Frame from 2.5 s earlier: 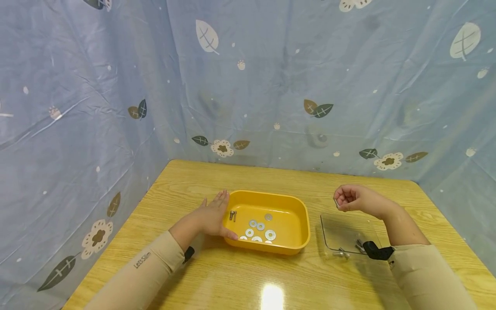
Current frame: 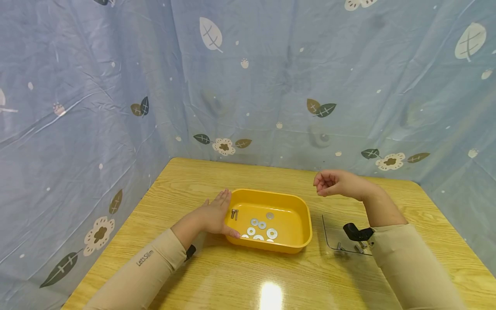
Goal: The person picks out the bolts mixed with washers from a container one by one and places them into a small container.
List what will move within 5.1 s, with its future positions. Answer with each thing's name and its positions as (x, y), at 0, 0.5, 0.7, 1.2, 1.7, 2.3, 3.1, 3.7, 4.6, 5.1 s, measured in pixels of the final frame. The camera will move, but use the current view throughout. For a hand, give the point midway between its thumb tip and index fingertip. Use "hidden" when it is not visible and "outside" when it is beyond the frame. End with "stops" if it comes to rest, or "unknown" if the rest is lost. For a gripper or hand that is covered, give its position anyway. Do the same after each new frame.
small metal bolt: (236, 214) (236, 214) (236, 214) (236, 214) (236, 214) (236, 214) (235, 214) (238, 213) (242, 203) (252, 196)
right hand: (319, 192) (288, 185) (274, 187) (247, 197) (242, 200) (239, 212) (236, 219) (238, 216) (241, 208) (253, 200)

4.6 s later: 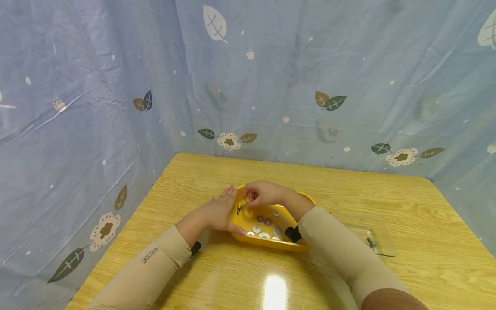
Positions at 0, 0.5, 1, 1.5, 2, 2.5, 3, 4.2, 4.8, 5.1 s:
small metal bolt: (247, 199) (258, 192) (283, 185) (314, 186) (337, 193) (344, 209) (343, 215) (338, 240) (338, 240) hidden
right hand: (247, 204) (259, 196) (283, 189) (316, 190) (340, 197) (346, 212) (346, 217) (340, 200) (303, 186) (283, 185)

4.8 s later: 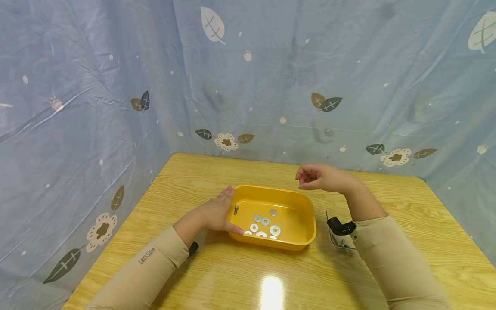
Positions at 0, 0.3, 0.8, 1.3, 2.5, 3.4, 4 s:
right hand: (300, 186) (280, 185) (255, 192) (243, 205) (237, 216) (240, 214) (246, 210)

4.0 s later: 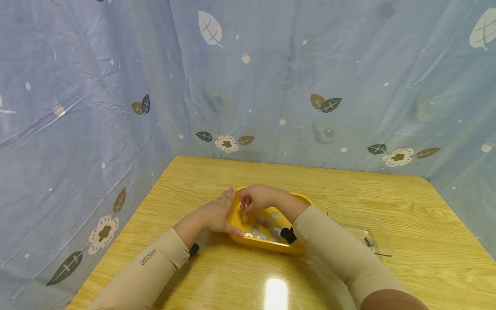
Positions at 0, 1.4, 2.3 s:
small metal bolt: (243, 207) (321, 191) (342, 212)
right hand: (246, 212) (325, 195) (347, 217)

